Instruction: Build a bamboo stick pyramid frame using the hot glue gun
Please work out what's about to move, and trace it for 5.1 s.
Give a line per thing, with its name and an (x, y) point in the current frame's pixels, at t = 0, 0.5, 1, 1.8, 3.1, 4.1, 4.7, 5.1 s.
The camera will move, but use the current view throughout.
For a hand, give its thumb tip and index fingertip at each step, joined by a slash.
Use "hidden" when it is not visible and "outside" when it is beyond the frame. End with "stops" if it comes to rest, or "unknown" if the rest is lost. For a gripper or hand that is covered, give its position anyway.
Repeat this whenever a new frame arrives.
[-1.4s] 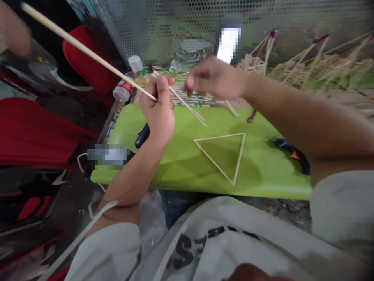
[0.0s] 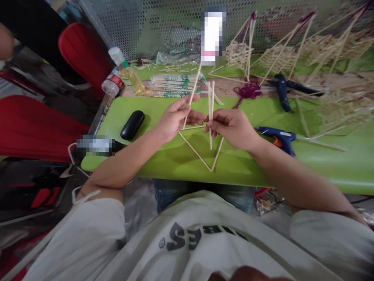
bamboo stick: (192, 95) (181, 99) (184, 101) (198, 120) hidden (195, 116) (191, 117) (189, 117)
bamboo stick: (210, 115) (212, 114) (215, 112) (205, 136) stops
bamboo stick: (212, 115) (215, 114) (218, 112) (207, 136) (207, 136) (209, 138) (208, 136) (207, 136)
left hand: (195, 102)/(197, 98) (190, 96)/(190, 104) (192, 98)/(189, 109) (202, 126)/(202, 129) unknown
right hand: (201, 125)/(207, 128) (204, 126)/(207, 122) (204, 126)/(215, 123) (204, 152)/(209, 148) (202, 153)/(209, 150) (204, 151)/(211, 147) (203, 148)/(210, 145) (204, 148)/(209, 145)

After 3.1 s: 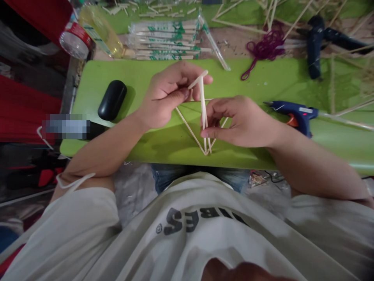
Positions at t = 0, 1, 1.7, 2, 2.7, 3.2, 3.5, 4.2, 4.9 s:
bamboo stick: hidden (188, 83) (182, 83) (178, 84) (180, 86) (180, 87) (180, 86) (182, 83) (189, 80)
bamboo stick: (206, 115) (208, 117) (207, 115) (205, 114) (210, 109) (245, 49) (235, 63) (220, 83) (220, 79)
right hand: (198, 137)/(207, 132) (201, 134)/(210, 129) (200, 131)/(209, 127) (201, 130)/(208, 126) (207, 123)/(211, 118) (227, 77)/(235, 65) unknown

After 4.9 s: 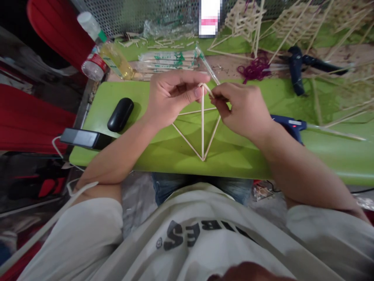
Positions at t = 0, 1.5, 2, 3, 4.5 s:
left hand: (204, 95)/(204, 80) (202, 89)/(207, 87) (203, 90)/(206, 82) (200, 85)/(202, 86) (202, 89)/(200, 86)
right hand: (215, 103)/(209, 101) (196, 113)/(208, 88) (195, 110)/(201, 90) (194, 111)/(200, 95) (197, 110)/(202, 94)

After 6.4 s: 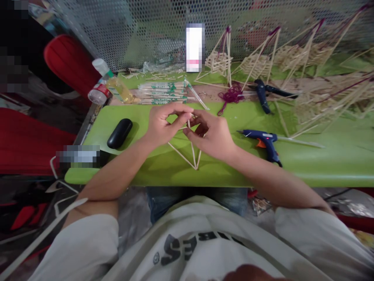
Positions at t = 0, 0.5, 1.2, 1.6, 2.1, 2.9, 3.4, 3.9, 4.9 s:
left hand: (192, 117)/(195, 113) (190, 112)/(193, 109) (189, 111)/(194, 110) (185, 110)/(193, 107) (186, 116)/(194, 106) (181, 116)/(193, 104) (180, 117)/(192, 104) (179, 117)/(192, 104) (183, 120)/(193, 106)
right hand: (186, 131)/(186, 113) (186, 132)/(190, 107) (187, 133)/(190, 106) (188, 134)/(189, 111) stops

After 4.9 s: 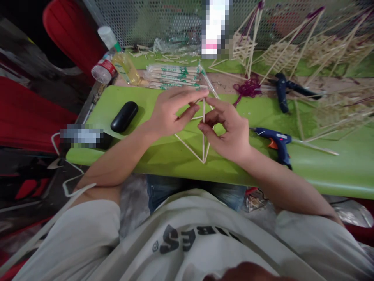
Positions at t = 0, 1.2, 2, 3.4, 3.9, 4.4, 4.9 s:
bamboo stick: (188, 112) (188, 113) (188, 113) (191, 114) (189, 109) (187, 104) (187, 105)
bamboo stick: (213, 108) (213, 108) (213, 108) (215, 109) (212, 101) (211, 97) (209, 97)
left hand: (197, 109)/(209, 93) (201, 105)/(208, 97) (202, 105)/(205, 98) (205, 109)/(205, 107) (206, 109)/(205, 101) (207, 105)/(207, 99) (208, 109)/(207, 101)

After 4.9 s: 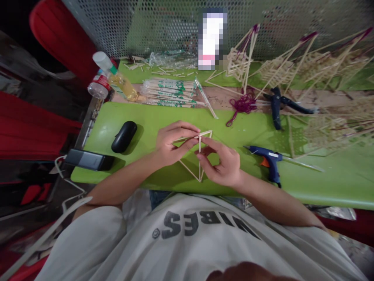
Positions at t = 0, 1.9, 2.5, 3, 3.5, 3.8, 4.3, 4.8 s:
bamboo stick: (200, 158) (199, 154) (199, 154) (198, 150) stops
blue hot glue gun: (268, 157) (268, 157) (280, 147) (249, 157) stops
right hand: (200, 155)/(198, 138) (270, 171)/(277, 176) (264, 160)/(257, 161) (231, 168)/(225, 163) (229, 169)/(227, 168) (228, 169)/(226, 167) (228, 170)/(228, 169) (227, 167)/(232, 169)

